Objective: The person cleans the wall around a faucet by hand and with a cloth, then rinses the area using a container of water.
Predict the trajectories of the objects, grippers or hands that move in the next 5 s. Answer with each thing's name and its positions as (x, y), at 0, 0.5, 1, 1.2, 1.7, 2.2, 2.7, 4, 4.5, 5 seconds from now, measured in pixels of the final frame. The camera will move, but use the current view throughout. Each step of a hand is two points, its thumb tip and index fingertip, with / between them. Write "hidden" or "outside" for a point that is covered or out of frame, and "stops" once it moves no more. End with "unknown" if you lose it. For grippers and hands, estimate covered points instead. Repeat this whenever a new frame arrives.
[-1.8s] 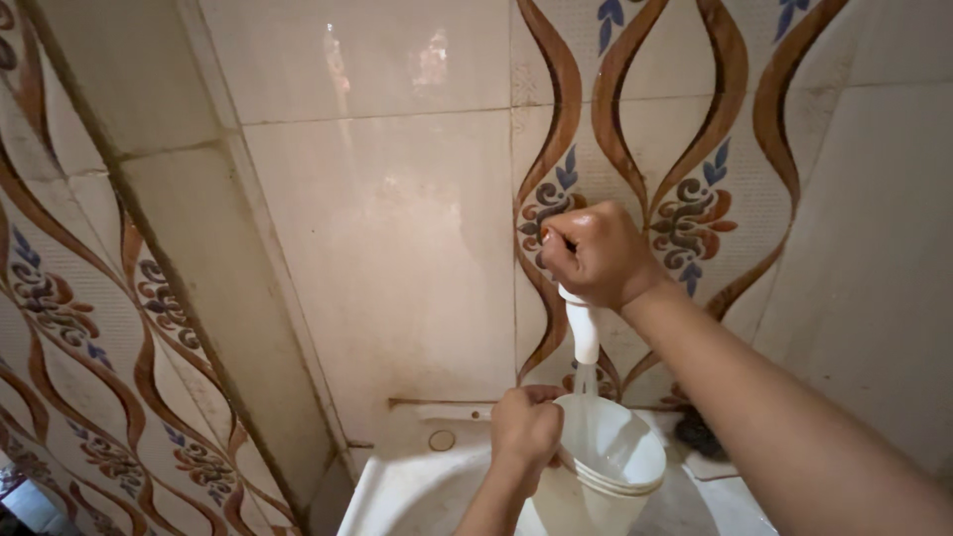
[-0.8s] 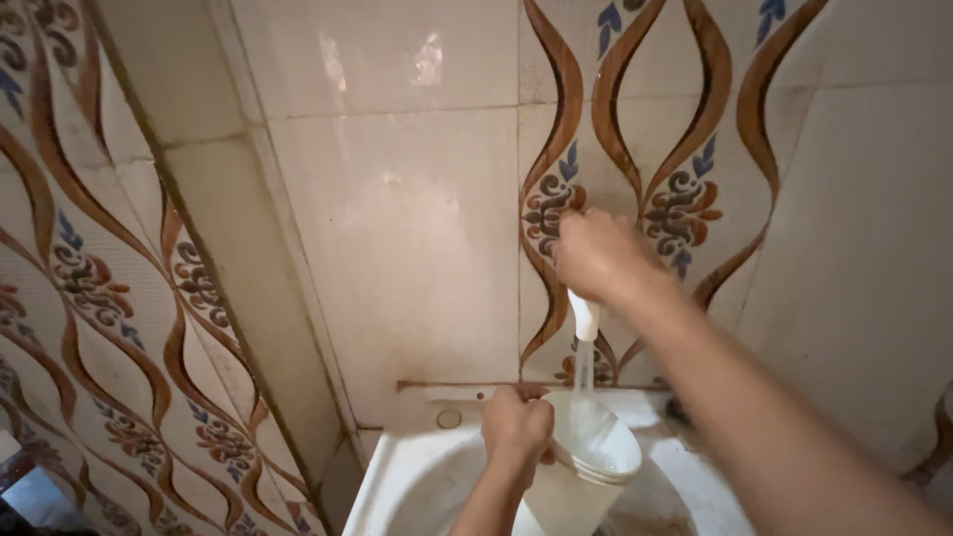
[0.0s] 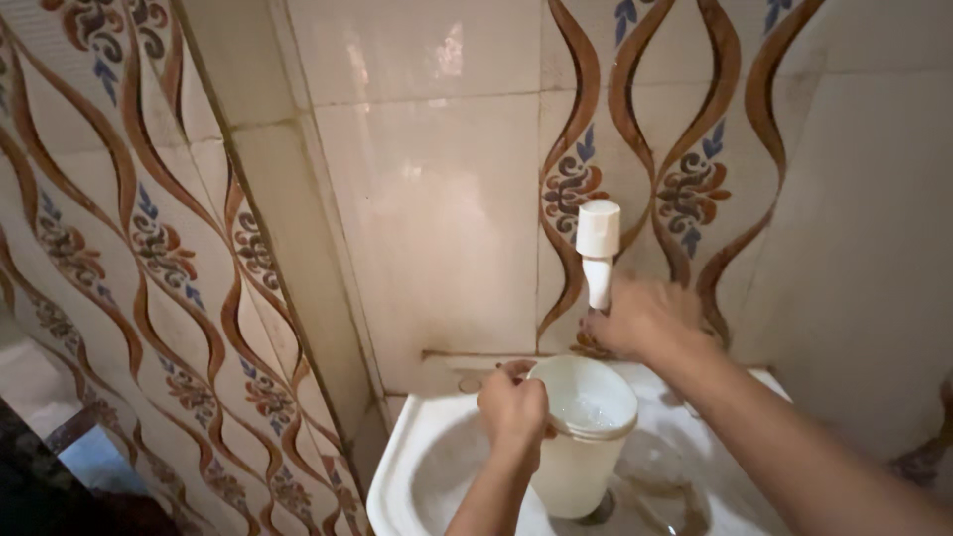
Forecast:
white plastic mug: (578, 438) (610, 464) (741, 425) (787, 436) (866, 438) (889, 444) (899, 454) (875, 485) (845, 491) (759, 496)
left hand: (530, 389)/(535, 366) (533, 435)/(536, 408) (638, 471)/(641, 489) (732, 528)/outside outside (735, 462)/(672, 450) (780, 490)/(759, 461) outside outside outside
right hand: (587, 327)/(612, 297) (645, 405)/(611, 383) (715, 359)/(672, 343) (763, 362)/(716, 350) (819, 362)/(783, 367) (858, 356)/(841, 352) (864, 357)/(852, 361) (824, 388)/(801, 379) (803, 400)/(778, 390) (710, 409)/(690, 400)

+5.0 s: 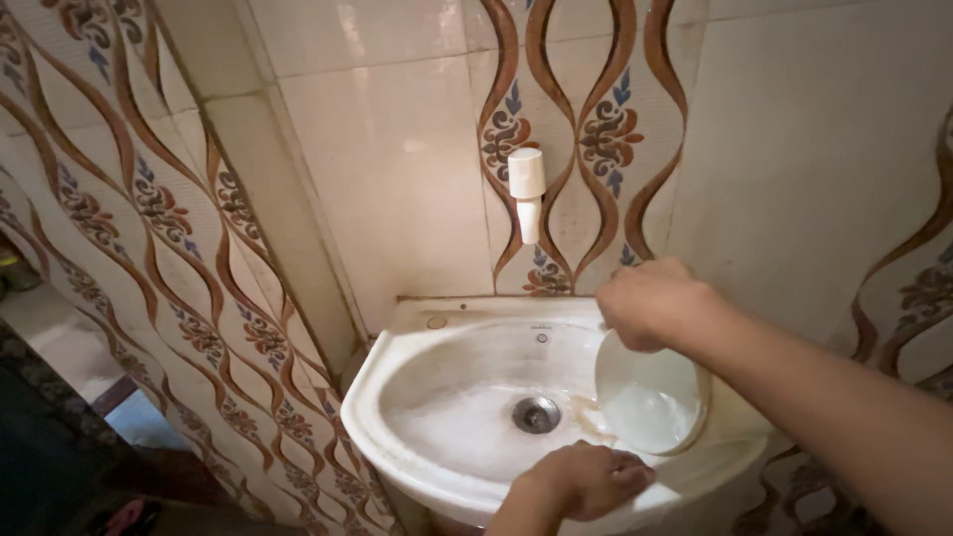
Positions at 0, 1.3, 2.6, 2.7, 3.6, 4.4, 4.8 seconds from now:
white plastic mug: (670, 393) (612, 410) (546, 410) (532, 412) (524, 405) (482, 399) (485, 399)
left hand: (630, 481)/(630, 475) (543, 447)/(542, 447) (474, 461)/(468, 450) (480, 467)/(483, 459) (459, 460)/(450, 447) (463, 439)/(470, 436) (444, 424)/(451, 421)
right hand: (631, 323)/(620, 319) (580, 338)/(577, 337) (525, 340)/(524, 334) (510, 340)/(512, 335) (474, 336)/(480, 343) (462, 334)/(471, 336) (459, 341)/(468, 344)

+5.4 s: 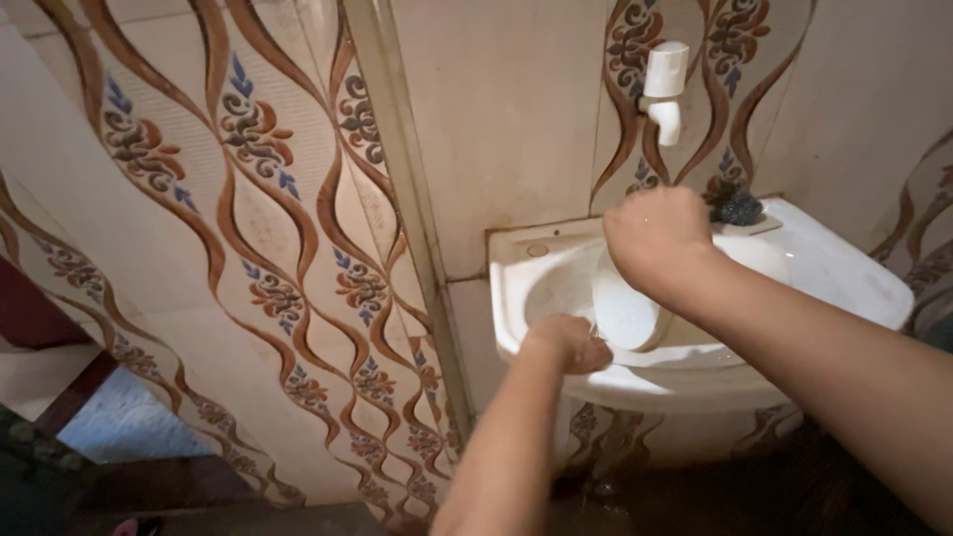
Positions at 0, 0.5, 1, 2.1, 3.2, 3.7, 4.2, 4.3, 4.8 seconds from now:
white plastic mug: (677, 295) (668, 287) (639, 276) (634, 209) (681, 278) (687, 244) stops
left hand: (599, 356)/(584, 349) (573, 357)/(555, 344) (565, 350)/(535, 300) (584, 252)/(569, 255) (652, 220)/(643, 214) (654, 197)/(646, 193) (654, 200)/(652, 208) (648, 198)/(649, 208) (647, 195)/(644, 205)
right hand: (633, 233)/(636, 242) (597, 243)/(595, 251) (579, 231)/(580, 237) (567, 186)/(567, 190) (601, 93)/(621, 45) (625, 38)/(642, 57) (646, 16)/(658, 40) (643, 14)/(657, 37) (617, 41)/(632, 65)

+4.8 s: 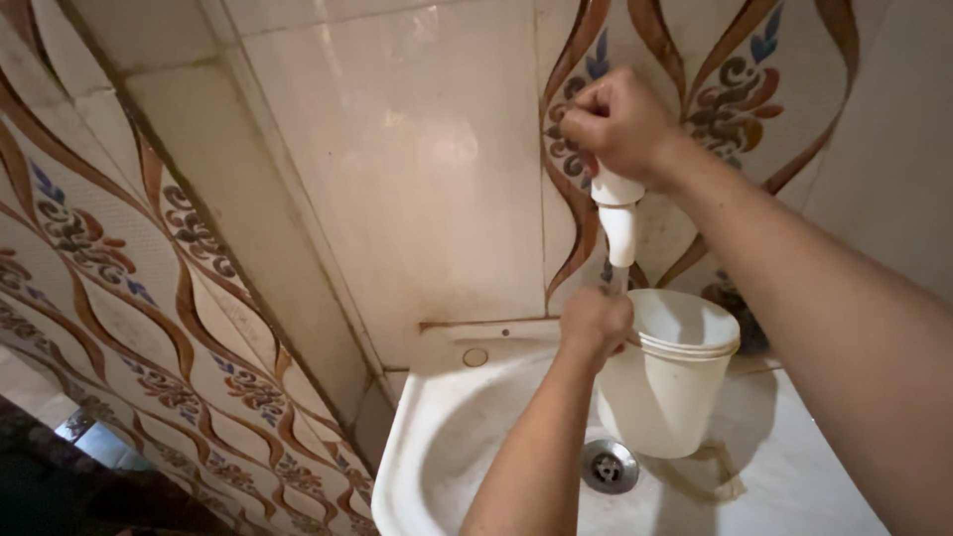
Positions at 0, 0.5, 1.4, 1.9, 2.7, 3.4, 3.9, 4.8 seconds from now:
white plastic mug: (666, 372) (650, 369) (642, 363) (632, 364) (613, 377) (609, 382) (605, 386) (600, 393)
left hand: (622, 301)/(623, 308) (605, 302)/(610, 308) (608, 288)/(602, 303) (588, 296)/(593, 310) (572, 314)/(582, 318) (569, 319)/(577, 326) (568, 325)/(573, 326) (560, 339)/(561, 329)
right hand: (567, 122)/(586, 154) (564, 114)/(589, 149) (569, 118)/(587, 153) (572, 117)/(592, 152) (558, 113)/(582, 133) (558, 132)/(583, 143) (603, 186)/(563, 178) (561, 182)/(606, 157)

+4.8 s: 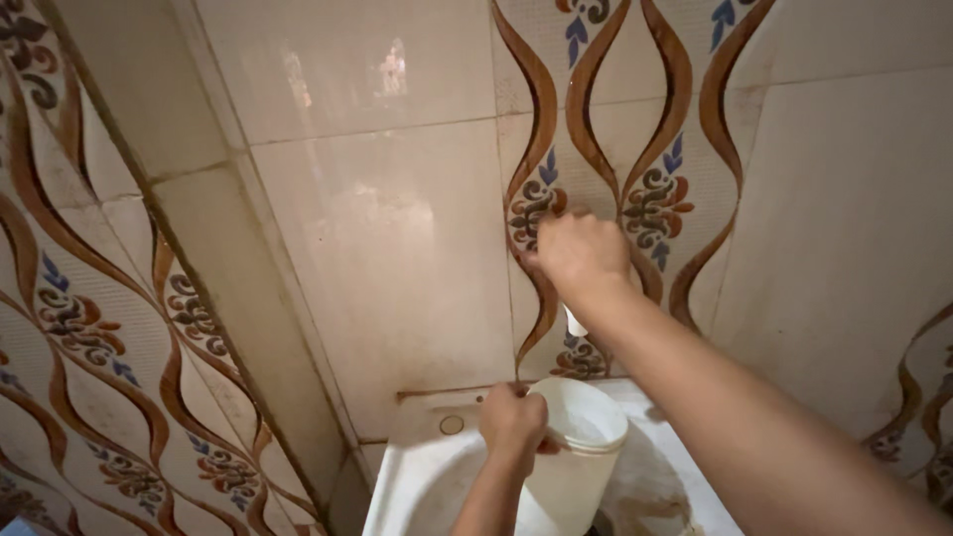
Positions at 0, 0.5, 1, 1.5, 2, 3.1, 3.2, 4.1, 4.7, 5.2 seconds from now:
white plastic mug: (572, 453) (547, 458) (522, 465) (494, 463) (547, 451) (553, 458) (569, 465) (547, 438) stops
steel wool scrubber: (688, 388) (688, 388) (688, 388) (688, 388) hidden (669, 388) (670, 392) (631, 361) hidden hidden
left hand: (533, 403)/(534, 393) (527, 382)/(526, 370) (487, 375)/(488, 371) (571, 376)/(575, 381) (506, 384)/(509, 374) (510, 430)/(514, 423) (543, 421)/(541, 419) (609, 358)/(608, 346) (617, 349)/(616, 338) (615, 357)/(620, 350)
right hand: (526, 265)/(562, 244) (598, 340)/(584, 353) (609, 337)/(595, 339) (611, 432)/(597, 433) (652, 365)/(651, 350) (660, 396)/(672, 373) (662, 408)/(671, 376) (646, 376)/(638, 347) (651, 366)/(648, 357) (644, 370)/(644, 368)

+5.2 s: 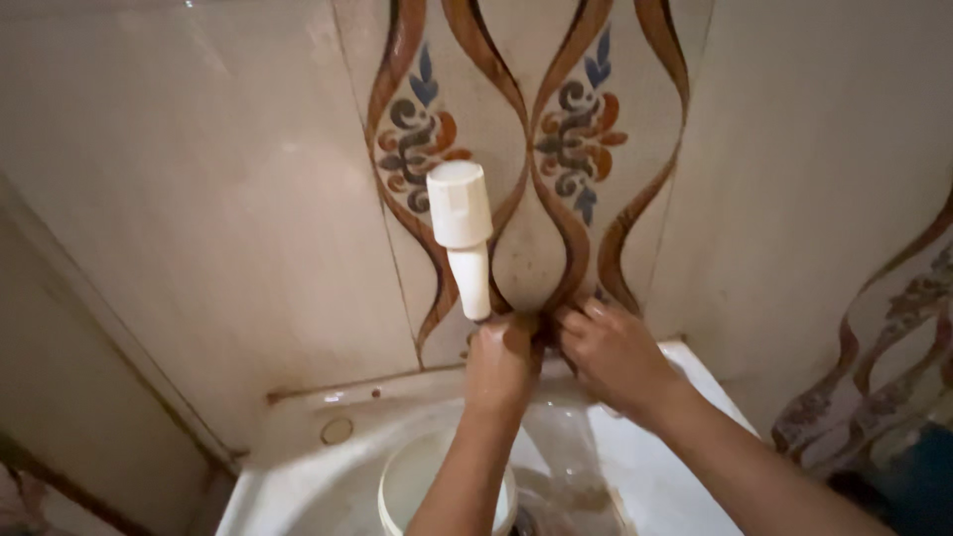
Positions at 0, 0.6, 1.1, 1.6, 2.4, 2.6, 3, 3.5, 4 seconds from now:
steel wool scrubber: hidden hidden hidden hidden (582, 352) (617, 352) (630, 366) (625, 353) (557, 264)
left hand: (538, 327)/(544, 317) (534, 320)/(542, 312) (533, 320)/(540, 317) (536, 320)/(540, 316) (542, 348)/(545, 344) (549, 356)/(556, 350) (610, 385)/(606, 369) (595, 372)/(599, 375) (525, 286)/(525, 251)
right hand: (572, 340)/(572, 338) (574, 334)/(572, 332) (583, 347)/(580, 336) (585, 340)/(582, 336) (596, 356)/(590, 344) (602, 370)/(612, 347) (624, 380)/(621, 365) (635, 363)/(617, 350) (550, 274)/(550, 240)

